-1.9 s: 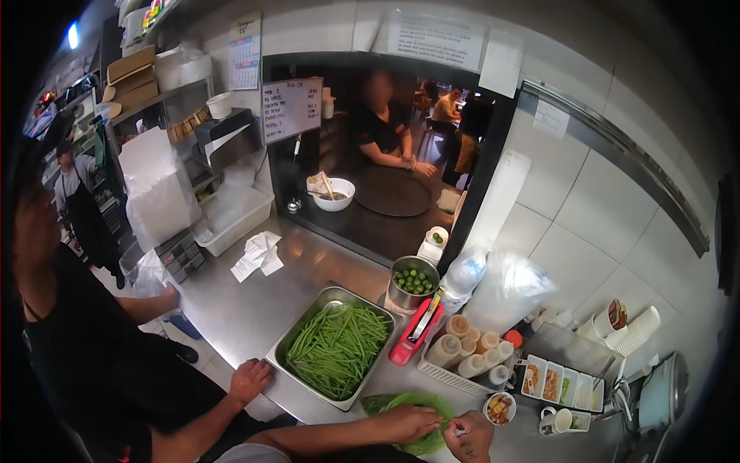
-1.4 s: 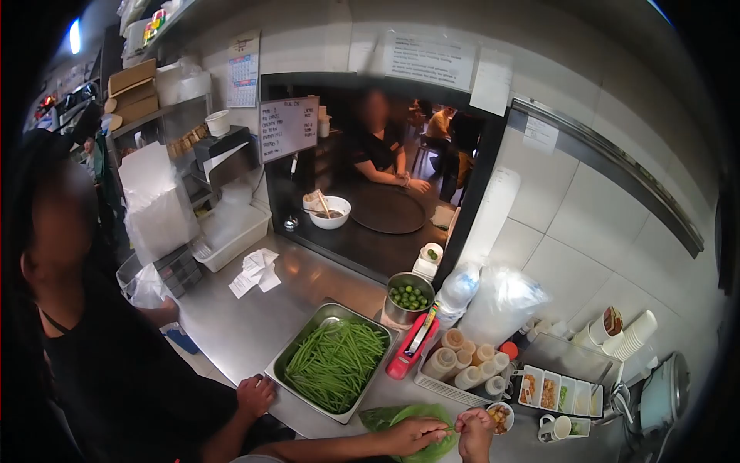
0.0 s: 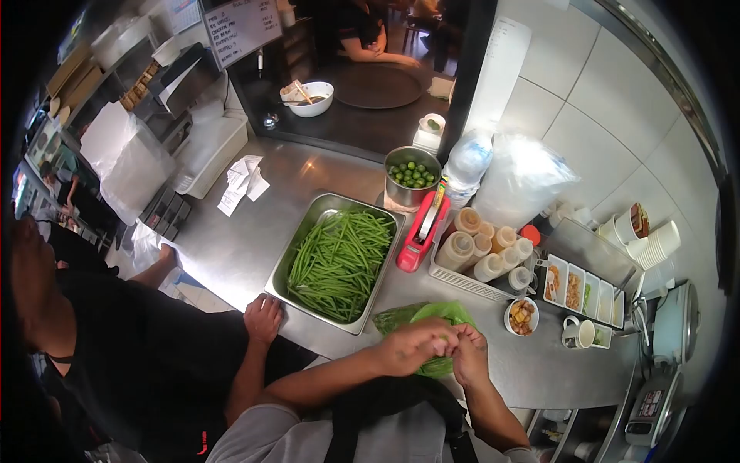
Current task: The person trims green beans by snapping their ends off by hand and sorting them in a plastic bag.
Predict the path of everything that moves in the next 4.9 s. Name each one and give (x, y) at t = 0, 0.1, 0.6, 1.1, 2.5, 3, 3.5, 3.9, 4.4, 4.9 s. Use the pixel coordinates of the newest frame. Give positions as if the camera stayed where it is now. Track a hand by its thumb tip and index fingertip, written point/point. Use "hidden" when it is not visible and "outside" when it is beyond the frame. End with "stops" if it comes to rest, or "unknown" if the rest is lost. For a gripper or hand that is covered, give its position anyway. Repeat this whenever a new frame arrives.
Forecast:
green bean: (454, 335) (458, 343) (339, 258) hidden hidden hidden hidden hidden hidden hidden
green bean: hidden hidden hidden hidden (457, 337) (405, 307) (340, 267) (420, 304) (438, 324) (441, 334)
left hand: (441, 345)/(453, 342) (451, 363)/(464, 357) (347, 260)/(347, 247) (383, 287)/(384, 276) (451, 344)/(453, 333) (398, 291)/(403, 296) (320, 251)/(324, 249) (404, 289)/(412, 285) (424, 327)/(434, 314) (426, 346)/(439, 335)
right hand: (452, 330)/(448, 332) (458, 326)/(454, 327) (449, 335)/(448, 339) (432, 341)/(431, 337) (468, 344)/(471, 343) (484, 321)/(483, 324) (441, 340)/(445, 340) (445, 331)/(437, 329) (442, 329)/(441, 332) (451, 323)/(448, 328)

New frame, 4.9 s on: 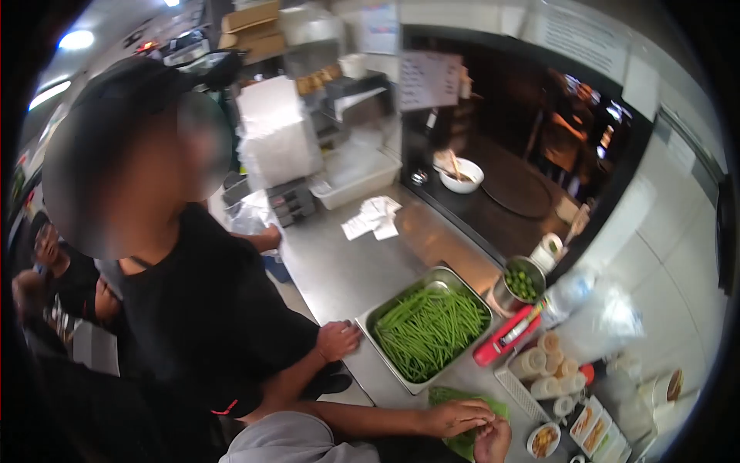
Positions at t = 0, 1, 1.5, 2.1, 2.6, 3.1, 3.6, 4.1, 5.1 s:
green bean: (489, 422) (450, 373) (429, 347) hidden hidden hidden hidden hidden hidden
green bean: hidden hidden hidden hidden (472, 419) (500, 425) (487, 411) (490, 419) (452, 316)
left hand: (478, 425)/(493, 421) (473, 436)/(485, 422) (434, 349)/(433, 344) (475, 405)/(482, 398) (464, 415)/(470, 409) (486, 429)/(497, 422) (490, 402)/(496, 404) (490, 417)/(496, 417) (455, 323)/(451, 318)
right hand: (498, 418)/(494, 421) (485, 417)/(481, 419) (491, 433)/(486, 438) (487, 430)/(489, 425) (474, 428)/(477, 424) (503, 431)/(505, 423) (484, 429)/(478, 425) (491, 427)/(488, 430) (484, 429)/(491, 423)

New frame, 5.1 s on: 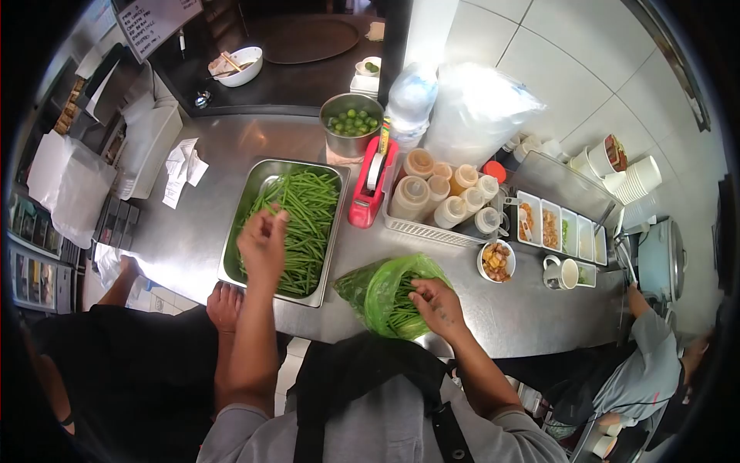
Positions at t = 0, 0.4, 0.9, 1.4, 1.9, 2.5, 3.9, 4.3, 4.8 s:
green bean: hidden hidden (399, 299) (395, 280) (386, 273) (409, 289) hidden hidden hidden
left hand: (283, 217)/(277, 213) (378, 289)/(379, 276) (387, 308)/(385, 297) (396, 277)/(402, 274) (379, 265)/(390, 260) (395, 299)/(396, 286) (305, 245)/(304, 232) (348, 268)/(351, 255) (405, 300)/(410, 291)
right hand: (414, 298)/(416, 286) (410, 309)/(409, 302) (407, 308)/(408, 302) (414, 300)/(413, 289) (410, 299)/(406, 300) (418, 296)/(415, 287) (412, 296)/(414, 287) (396, 308)/(396, 298) (424, 296)/(423, 285)

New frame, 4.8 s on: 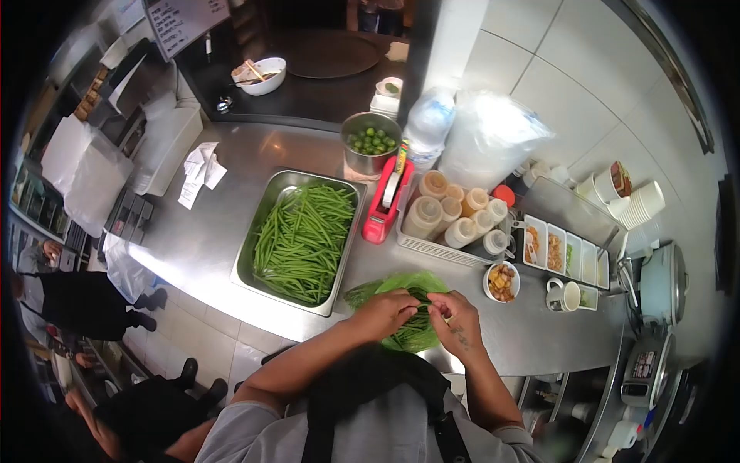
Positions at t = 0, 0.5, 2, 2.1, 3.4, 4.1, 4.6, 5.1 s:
green bean: (424, 303) (414, 312) (288, 232) hidden hidden hidden hidden hidden
green bean: hidden hidden hidden hidden (417, 312) (395, 290) (382, 288) (390, 292)
left hand: (414, 313)/(419, 306) (416, 309)/(417, 310) (288, 235)/(288, 226) (305, 247)/(306, 239) (406, 317)/(409, 312) (392, 287)/(395, 287) (378, 279)/(384, 281) (372, 277)/(379, 277)
right hand: (432, 311)/(432, 300) (447, 287)/(444, 288) (412, 322)/(409, 316) (409, 323)/(407, 316) (429, 319)/(429, 313) (419, 312)/(423, 311) (392, 314)/(394, 310) (406, 307)/(403, 305)

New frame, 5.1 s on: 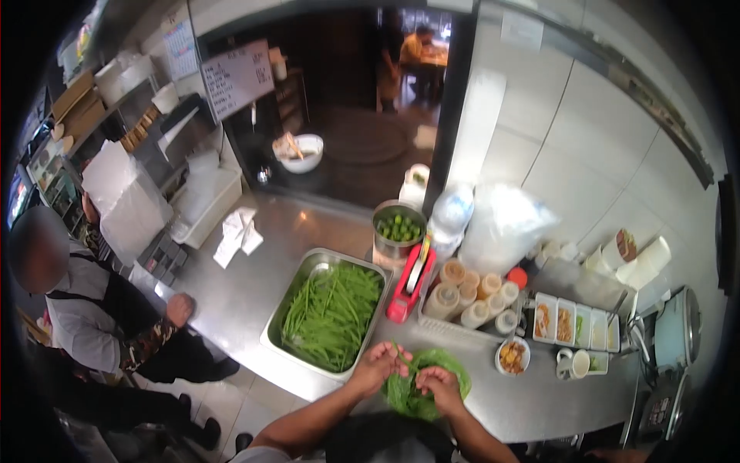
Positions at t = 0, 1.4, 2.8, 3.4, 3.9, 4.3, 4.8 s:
green plastic bag: (425, 384) (430, 376) (414, 373) stops
left hand: (393, 351)/(400, 351) (420, 399)/(401, 371) (378, 365)/(380, 367) (404, 376)/(408, 379) (394, 373)/(402, 374) (399, 386)/(407, 379) (390, 396)/(384, 393)
right hand: (422, 378)/(419, 376) (457, 390)/(465, 378) (422, 382)/(426, 372) (414, 395)/(418, 385) (421, 390)/(421, 392) (427, 379)/(428, 383) (413, 387)/(414, 384)

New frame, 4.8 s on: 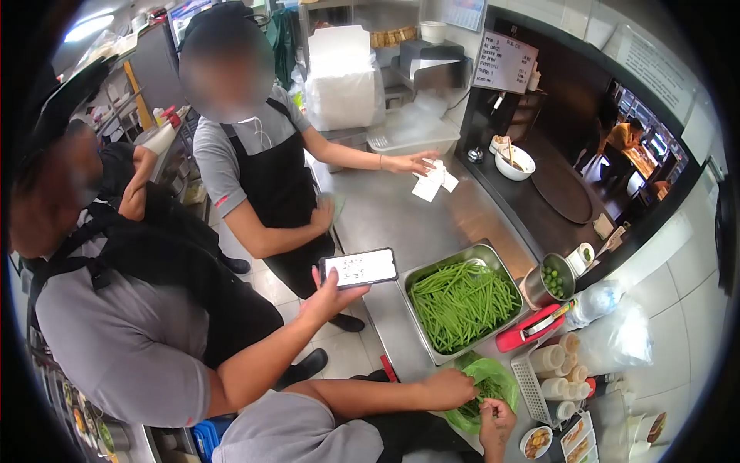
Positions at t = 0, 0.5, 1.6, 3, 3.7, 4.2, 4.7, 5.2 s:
left hand: (469, 399)/(465, 393) (482, 398)/(479, 394) (479, 298)/(483, 290) (491, 400)/(495, 396) (489, 405)/(494, 401) (495, 402)/(498, 398) (507, 379)/(511, 379) (505, 377)/(510, 374)
right hand: (486, 405)/(486, 403) (495, 407)/(492, 409) (483, 402)/(483, 404) (500, 407)/(503, 404) (503, 412)/(506, 413) (512, 404)/(511, 408) (505, 399)/(496, 403) (499, 406)/(493, 406)

